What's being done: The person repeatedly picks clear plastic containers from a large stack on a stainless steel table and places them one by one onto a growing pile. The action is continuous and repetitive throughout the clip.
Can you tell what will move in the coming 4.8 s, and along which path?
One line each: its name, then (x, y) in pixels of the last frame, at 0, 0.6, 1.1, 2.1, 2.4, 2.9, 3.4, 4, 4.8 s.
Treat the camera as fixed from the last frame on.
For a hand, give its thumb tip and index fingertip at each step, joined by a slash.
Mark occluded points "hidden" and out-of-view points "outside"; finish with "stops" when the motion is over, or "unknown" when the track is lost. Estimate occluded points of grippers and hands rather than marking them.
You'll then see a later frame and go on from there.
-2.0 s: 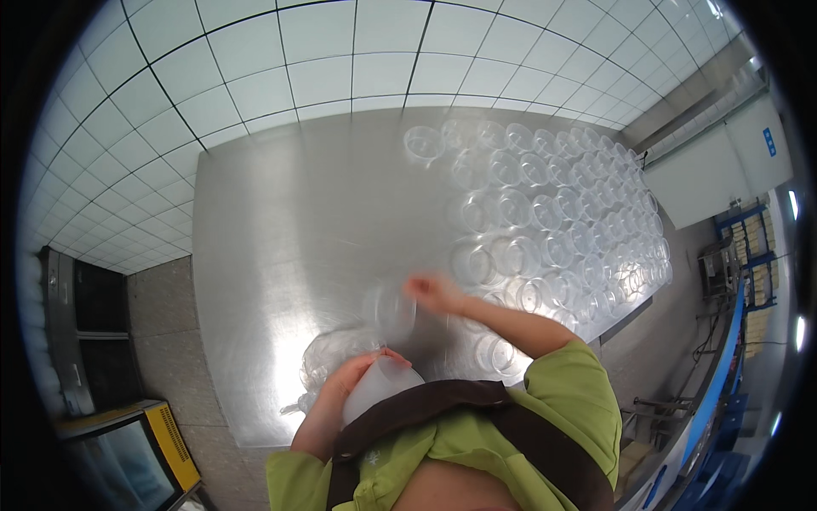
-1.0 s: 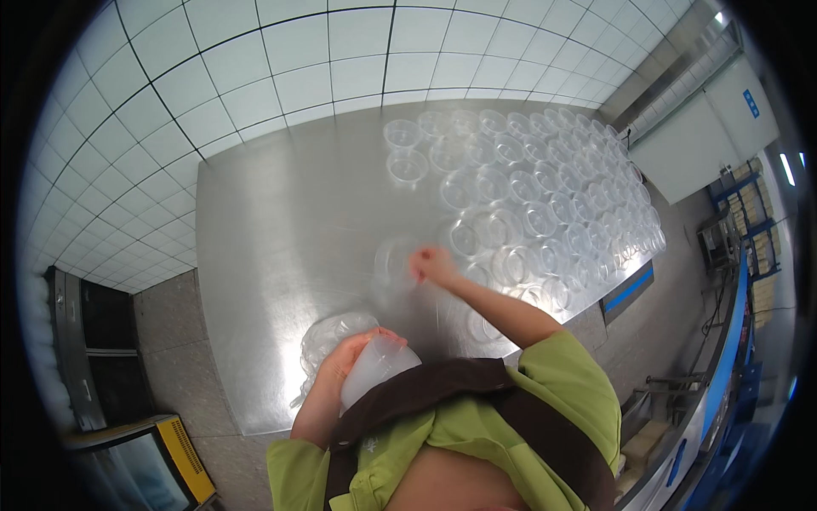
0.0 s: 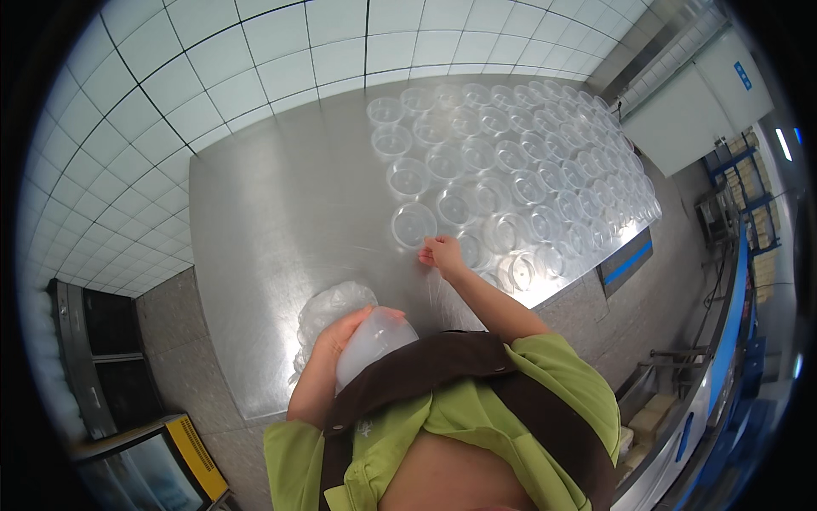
stack of clear containers in a plastic sleeve: (364, 339) (364, 348) (353, 376) (362, 405) (349, 398) (284, 407) (277, 387) (265, 368) (265, 362)
clear round plastic container: hidden (413, 292) (423, 269) stops
clear round plastic container: hidden hidden hidden hidden hidden (355, 369) (384, 331) stops
clear round plastic container: hidden hidden hidden hidden hidden hidden hidden (386, 284) (360, 284)
left hand: (374, 307)/(397, 314) (384, 324)/(401, 326) (370, 359)/(391, 357) (359, 392)/(390, 380) (358, 375)/(383, 377) (305, 392)/(321, 400) (298, 372)/(317, 376) (268, 349)/(294, 353) (270, 343)/(299, 350)
right hand: (426, 237)/(424, 245) (422, 291)/(422, 295) (388, 351)/(387, 338) (464, 316)/(466, 313) (395, 379)/(391, 363) (372, 364)/(373, 363) (339, 369)/(342, 353) (401, 285)/(414, 283) (389, 231)/(396, 232)

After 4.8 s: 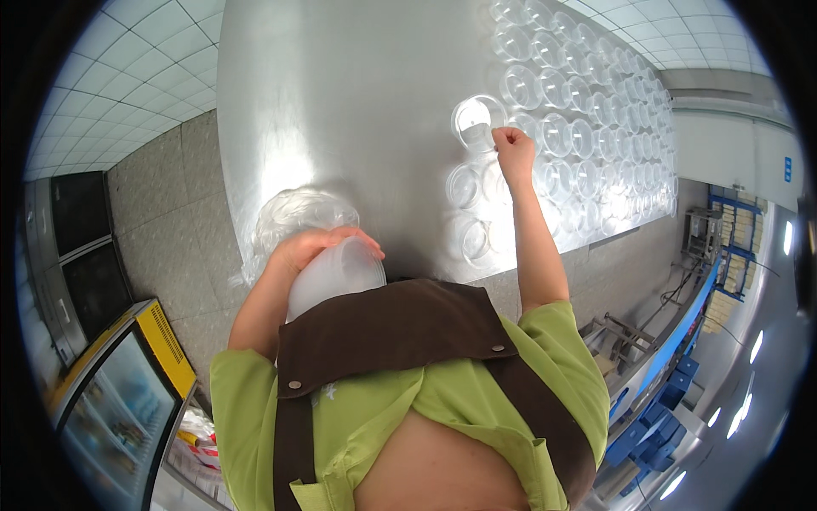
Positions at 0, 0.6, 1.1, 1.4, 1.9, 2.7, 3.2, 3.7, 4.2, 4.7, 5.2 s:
stack of clear containers in a plastic sleeve: (328, 264) (329, 271) (325, 261) (327, 261) (319, 260) (315, 261) (311, 251) (308, 267) (302, 258) (310, 265) (309, 258)
clear round plastic container: hidden hidden hidden hidden hidden (362, 114) outside stops
clear round plastic container: hidden hidden hidden hidden hidden hidden hidden (329, 162) outside stops
left hand: (344, 241)/(374, 250) (342, 240)/(361, 243) (342, 237)/(365, 245) (343, 230)/(364, 241) (320, 233)/(355, 233) (324, 231)/(356, 240) (315, 225)/(352, 231) (322, 230)/(343, 243) (298, 248)/(337, 222) (312, 247)/(335, 229) (315, 234)/(341, 221)
right hand: (491, 133)/(493, 136) (360, 252)/(352, 239) (489, 84)/(493, 91) (385, 210)/(385, 194) (468, 44)/(471, 54) (392, 102)/(388, 96) (474, 3)/(479, 9) (351, 137)/(350, 135) (404, 37)/(401, 40) (338, 241)/(328, 234) (359, 227)/(361, 220)

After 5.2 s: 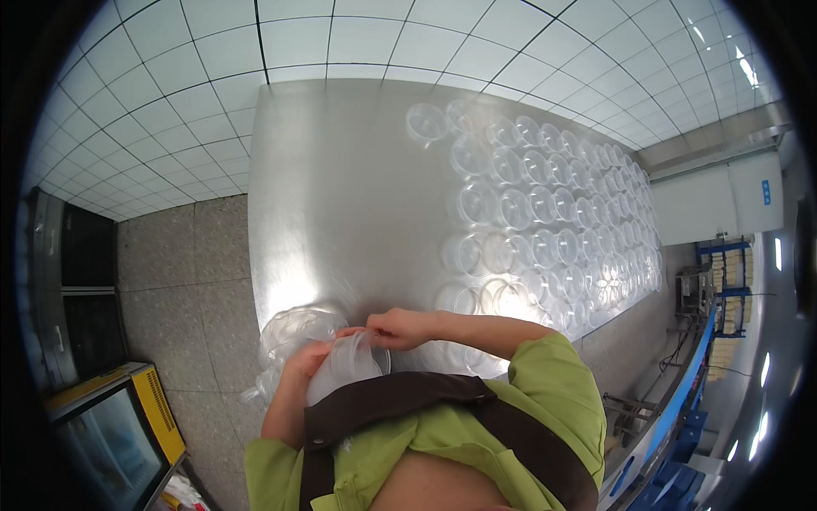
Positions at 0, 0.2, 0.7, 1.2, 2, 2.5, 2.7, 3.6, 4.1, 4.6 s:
stack of clear containers in a plastic sleeve: (329, 365) (330, 365) (329, 371) (327, 380) (327, 385) (334, 381) (332, 379) (331, 384) (332, 393) (334, 393)
clear round plastic container: (365, 354) (365, 355) (427, 179) (434, 160) stops
clear round plastic container: hidden hidden hidden (358, 365) (432, 202) stops
clear round plastic container: hidden hidden hidden hidden hidden hidden (366, 382) (435, 247) stops
left hand: (337, 346)/(357, 335) (335, 338)/(357, 330) (340, 348)/(367, 340) (348, 354)/(370, 353) (337, 371)/(364, 352) (348, 366)/(368, 355) (352, 365)/(368, 353) (345, 371)/(370, 359) (350, 379)/(369, 372) (364, 383)/(375, 361)
right hand: (375, 343)/(377, 336) (377, 344)/(370, 341) (432, 196)/(431, 194) (380, 348)/(364, 343) (422, 238)/(418, 236) (363, 366)/(360, 358) (363, 367)/(363, 360) (379, 345)/(374, 338) (434, 305)/(430, 308) (365, 390)/(362, 382)

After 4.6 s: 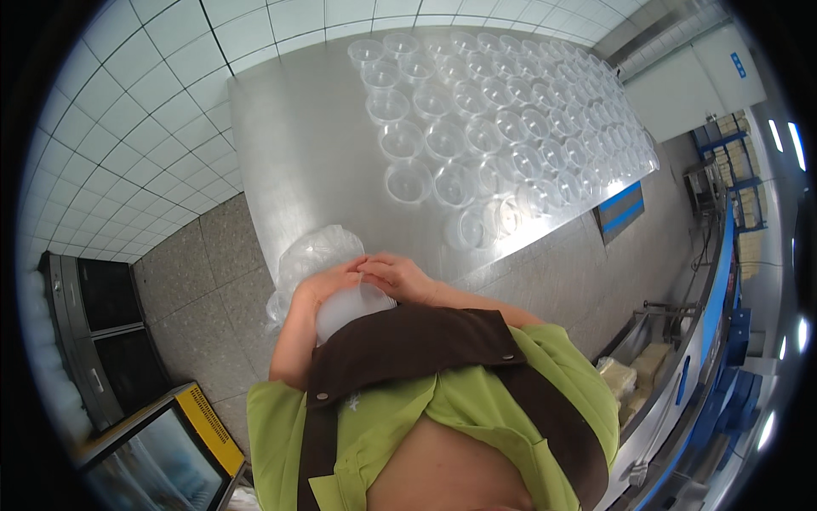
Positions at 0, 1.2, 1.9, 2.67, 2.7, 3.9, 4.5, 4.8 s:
stack of clear containers in a plastic sleeve: (342, 300) (353, 352) (356, 387) (358, 390) (356, 390) (247, 355) (228, 321) (177, 294)
clear round plastic container: hidden hidden hidden hidden hidden (340, 273) (374, 216) (374, 216)
left hand: (367, 277)/(376, 261) (370, 332)/(391, 316) (363, 370)/(382, 359) (369, 379)/(389, 358) (367, 378)/(388, 356) (251, 334)/(283, 326) (243, 308)/(271, 298) (185, 288)/(217, 289)
right hand: (366, 279)/(361, 270) (384, 329)/(378, 319) (408, 257)/(411, 241) (408, 277)/(417, 258) (407, 284)/(415, 263) (364, 273)/(369, 279) (255, 315)/(253, 305) (240, 255)/(244, 250)

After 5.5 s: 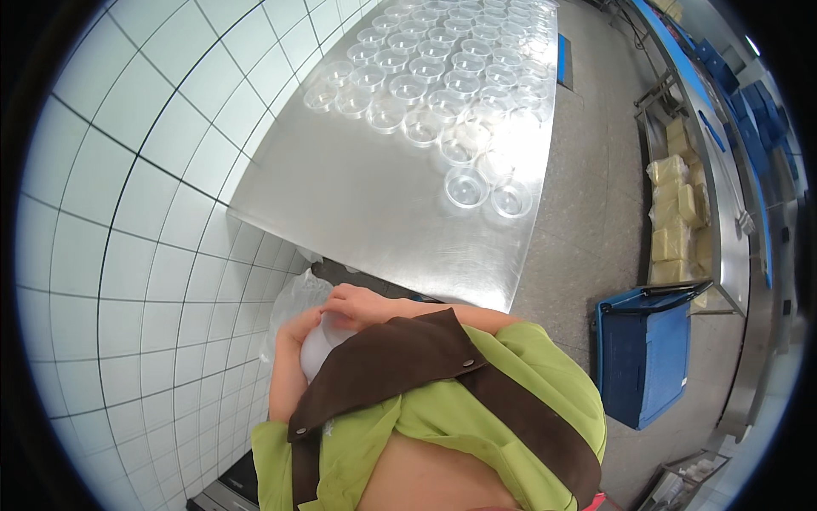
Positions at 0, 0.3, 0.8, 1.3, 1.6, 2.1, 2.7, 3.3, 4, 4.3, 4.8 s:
stack of clear containers in a plastic sleeve: (319, 340) (320, 297) (299, 232) (296, 212) (293, 213) (271, 229) (262, 236) (263, 231) (244, 234) (249, 247) (236, 255)
clear round plastic container: hidden hidden hidden hidden hidden hidden (326, 169) (348, 139) stops
clear round plastic container: hidden hidden hidden hidden hidden hidden hidden hidden hidden (255, 235) (291, 164)
left hand: (320, 316)/(338, 311) (337, 276)/(356, 273) (316, 215)/(337, 217) (317, 200)/(336, 210) (313, 196)/(329, 211) (287, 215)/(311, 217) (276, 223)/(298, 222) (272, 215)/(297, 212) (245, 223)/(277, 215) (257, 230)/(278, 226) (243, 238)/(266, 233)
right hand: (339, 318)/(327, 307) (347, 278)/(336, 267) (334, 227)/(325, 214) (422, 195)/(421, 199) (354, 215)/(357, 206) (384, 176)/(384, 184) (339, 176)/(340, 181) (282, 214)/(280, 208) (279, 196)/(278, 194) (260, 224)/(256, 220) (308, 168)/(313, 171)

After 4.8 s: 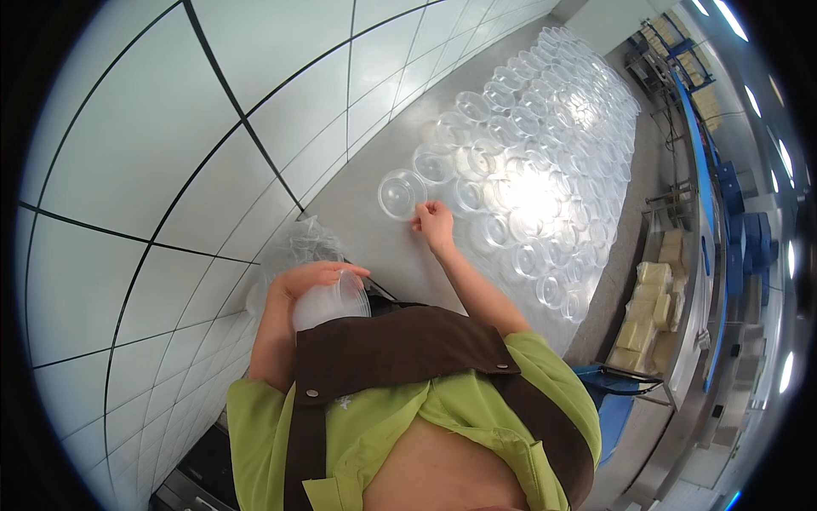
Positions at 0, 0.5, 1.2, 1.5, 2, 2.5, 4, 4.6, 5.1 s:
stack of clear containers in a plastic sleeve: (323, 294) (327, 305) (324, 322) (348, 315) (354, 329) (361, 333) (402, 336) (408, 376) (402, 370)
clear round plastic container: hidden hidden hidden (382, 313) (445, 219) stops
clear round plastic container: hidden hidden hidden hidden hidden (396, 330) (411, 254) stops
clear round plastic container: hidden hidden hidden hidden hidden hidden hidden (435, 371) (435, 287)
left hand: (344, 280)/(365, 276) (356, 286)/(369, 283) (336, 313)/(364, 289) (367, 305)/(386, 293) (361, 323)/(394, 294) (383, 314)/(400, 314) (426, 322)/(438, 307) (423, 358)/(431, 352) (416, 346)/(428, 356)
right hand: (418, 206)/(418, 209) (359, 285)/(356, 278) (381, 271)/(380, 257) (393, 285)/(391, 278) (443, 251)/(445, 245) (402, 309)/(399, 302) (432, 321)/(431, 306) (436, 363)/(431, 359) (457, 291)/(460, 283)

